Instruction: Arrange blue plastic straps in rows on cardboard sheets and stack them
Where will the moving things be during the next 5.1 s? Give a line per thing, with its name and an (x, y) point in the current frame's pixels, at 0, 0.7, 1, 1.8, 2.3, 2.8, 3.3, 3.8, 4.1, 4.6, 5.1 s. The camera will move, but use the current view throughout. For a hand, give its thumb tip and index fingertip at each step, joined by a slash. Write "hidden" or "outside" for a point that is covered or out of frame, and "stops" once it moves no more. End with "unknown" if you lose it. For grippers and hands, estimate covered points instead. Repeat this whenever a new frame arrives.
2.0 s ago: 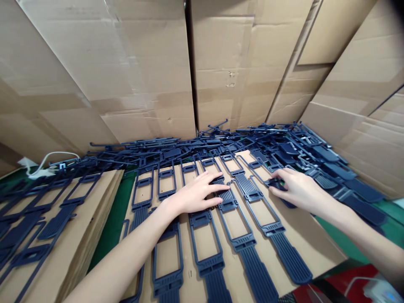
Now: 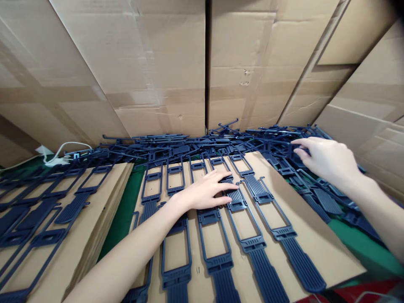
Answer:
short blue plastic strap: (292, 150) (276, 130) (276, 119) (281, 171) (268, 172) (267, 173) (267, 172) (267, 168) stops
right hand: (297, 147)/(294, 143) (279, 124)/(276, 121) (278, 113)/(276, 113) (298, 173)/(287, 167) (276, 183)/(270, 176) (276, 182)/(270, 176) (277, 182)/(270, 177) (296, 168)/(293, 163) (300, 159)/(305, 153) (314, 139)/(310, 137) unknown

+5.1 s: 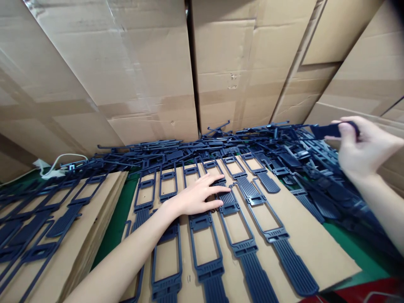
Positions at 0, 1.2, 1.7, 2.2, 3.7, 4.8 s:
long blue plastic strap: hidden hidden hidden hidden (360, 234) (372, 231)
left hand: (222, 204)/(231, 192) (222, 203)/(230, 192) (222, 200)/(230, 188) (260, 160)/(260, 144) (307, 145)/(303, 132) (269, 193)/(270, 183)

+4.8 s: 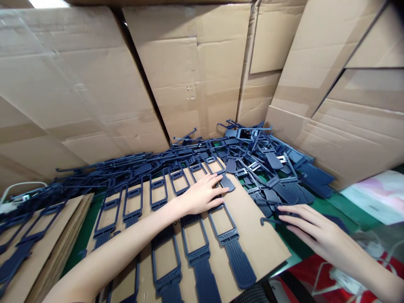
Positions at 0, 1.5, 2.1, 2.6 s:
long blue plastic strap: (306, 221) (257, 238) stops
left hand: (224, 201)/(228, 190) (211, 206)/(219, 190) (208, 202)/(217, 187) (208, 202)/(216, 187)
right hand: (293, 227)/(280, 219) (237, 207)/(232, 203) (240, 206)/(238, 197) (241, 205)/(239, 195)

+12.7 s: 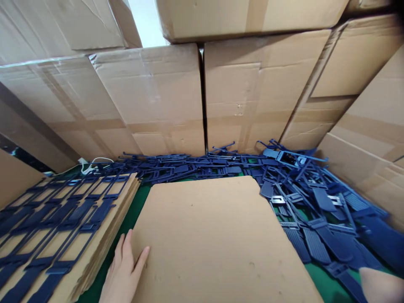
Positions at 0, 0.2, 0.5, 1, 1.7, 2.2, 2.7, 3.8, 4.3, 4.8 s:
short blue plastic strap: hidden hidden hidden hidden hidden hidden hidden (222, 165) (217, 153) (191, 199)
long blue plastic strap: hidden hidden hidden hidden hidden hidden (229, 162) (242, 160) (237, 149) (212, 186)
left hand: (146, 245)/(129, 231) (146, 242)/(131, 225) (194, 194)/(197, 183) (208, 194)/(212, 184) (208, 194)/(211, 185) (208, 194)/(211, 185) (209, 194)/(212, 185) (209, 194)/(209, 178) (194, 173)/(193, 165) (199, 182)/(190, 166)

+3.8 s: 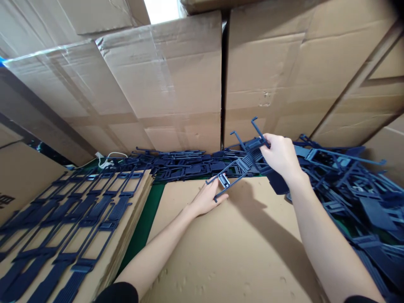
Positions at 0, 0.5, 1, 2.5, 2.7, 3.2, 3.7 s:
short blue plastic strap: (243, 164) (244, 154) (208, 200) (167, 218) (167, 216) (164, 221) (164, 221)
long blue plastic strap: (268, 160) (272, 150) (237, 193) (245, 207) (245, 206) (245, 206) (273, 222)
left hand: (228, 196)/(226, 178) (212, 174)/(209, 163) (217, 183)/(205, 164) (173, 225)/(179, 209) (174, 219)/(181, 205) (138, 264)/(138, 235) (131, 290)/(135, 263)
right hand: (262, 145)/(257, 145) (260, 140)/(254, 138) (223, 177)/(212, 172) (227, 194)/(234, 194) (227, 194)/(234, 193) (227, 194)/(231, 194) (244, 201)/(239, 199)

